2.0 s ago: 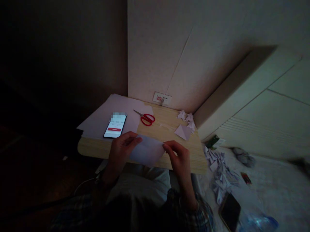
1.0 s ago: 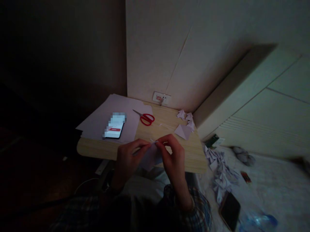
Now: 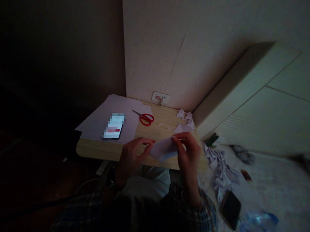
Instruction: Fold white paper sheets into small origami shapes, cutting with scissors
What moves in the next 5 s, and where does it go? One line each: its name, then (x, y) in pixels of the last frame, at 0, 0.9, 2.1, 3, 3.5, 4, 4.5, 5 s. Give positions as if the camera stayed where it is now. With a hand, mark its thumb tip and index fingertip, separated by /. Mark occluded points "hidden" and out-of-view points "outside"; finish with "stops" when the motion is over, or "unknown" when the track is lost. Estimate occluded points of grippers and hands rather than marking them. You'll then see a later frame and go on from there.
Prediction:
creased white paper sheet: (163, 149) (162, 147) (164, 148) (160, 149) (161, 149) (159, 152) (158, 152) (156, 150)
left hand: (151, 145)/(154, 146) (148, 144)/(148, 146) (153, 143)/(151, 140) (151, 142)/(155, 146) (149, 143)/(149, 145) (147, 142)/(146, 146) (148, 142)/(147, 148) (151, 144)/(151, 148)
right hand: (174, 137)/(173, 140) (174, 140)/(174, 143) (183, 136)/(182, 141) (165, 140)/(163, 144) (177, 139)/(172, 141) (172, 140)/(170, 143) (170, 140)/(168, 143) (163, 143)/(162, 143)

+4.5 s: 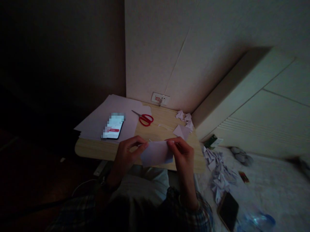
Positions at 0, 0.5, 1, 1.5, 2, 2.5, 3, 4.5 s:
left hand: (147, 143)/(146, 148) (150, 144)/(150, 149) (153, 146)/(154, 150) (152, 146)/(153, 149) (147, 142)/(148, 145) (152, 145)/(153, 148) (148, 145)/(149, 147) (147, 143)/(147, 146)
right hand: (169, 141)/(166, 144) (162, 144)/(160, 144) (159, 146)/(157, 148) (159, 146)/(155, 148) (169, 143)/(168, 146) (164, 144)/(163, 146) (172, 141)/(172, 144) (163, 142)/(162, 145)

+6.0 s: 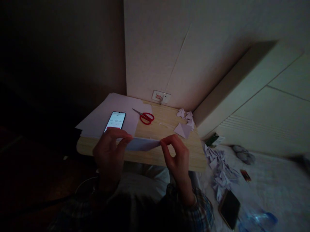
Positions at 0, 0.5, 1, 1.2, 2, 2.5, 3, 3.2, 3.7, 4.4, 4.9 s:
creased white paper sheet: (142, 144) (142, 141) (144, 144) (146, 146) (150, 155) (151, 155) (149, 154) (144, 149) (149, 146) (152, 148) (153, 146)
left hand: (130, 135)/(129, 139) (127, 130)/(126, 132) (131, 130)/(128, 132) (132, 130)/(131, 131) (133, 133)/(140, 132) (136, 135)/(144, 135) (137, 136)/(139, 135) (139, 135)/(136, 137) (142, 136)/(138, 138) (143, 136)/(141, 136) (143, 137)/(142, 138)
right hand: (163, 142)/(161, 147) (162, 140)/(161, 140) (161, 141)/(162, 145) (164, 141)/(165, 144) (162, 142)/(164, 145) (163, 142)/(165, 145) (166, 140)/(166, 145) (172, 138)/(167, 140) (165, 140)/(165, 146) (169, 139)/(168, 144) (168, 140)/(168, 141)

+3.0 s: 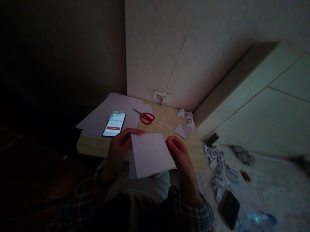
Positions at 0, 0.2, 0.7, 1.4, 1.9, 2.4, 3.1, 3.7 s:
creased white paper sheet: (151, 154) (145, 149) (150, 146) (153, 147) (154, 146) (155, 148) (155, 147) (159, 160)
left hand: (138, 136)/(141, 134) (140, 134)/(137, 136) (143, 135)/(140, 137) (145, 136)/(142, 136) (144, 137)/(143, 138) (147, 140)/(144, 141) (145, 139)/(143, 138) (143, 134)/(150, 134)

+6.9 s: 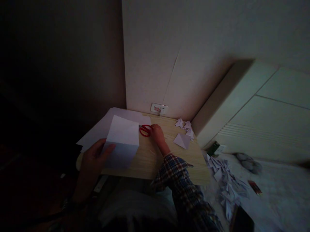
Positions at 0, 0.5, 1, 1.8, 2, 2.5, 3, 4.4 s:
creased white paper sheet: (123, 141) (136, 148) (133, 145) (138, 145) (138, 150) (140, 156) (147, 156) (137, 145)
red-handled scissors: (143, 129) (147, 123) (152, 134) (176, 178) (172, 184) (168, 187) (174, 186) (164, 187)
left hand: (115, 145)/(113, 144) (130, 148)/(127, 147) (126, 143)/(124, 143) (132, 134)/(133, 130) (134, 135)/(134, 135) (141, 148)/(137, 141) (138, 149)/(136, 138) (136, 146)/(133, 138)

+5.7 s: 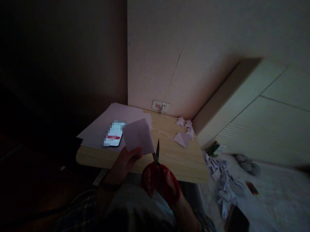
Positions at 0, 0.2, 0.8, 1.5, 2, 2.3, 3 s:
left hand: (143, 149)/(138, 142) (144, 149)/(138, 143) (146, 148)/(141, 145) (143, 148)/(137, 145) (144, 150)/(140, 146) (145, 150)/(140, 148) (146, 152)/(141, 149)
right hand: (168, 168)/(147, 183) (169, 168)/(146, 182) (169, 166)/(148, 178) (170, 169)/(146, 181) (172, 169)/(144, 184) (171, 170)/(143, 186) (175, 172)/(148, 183)

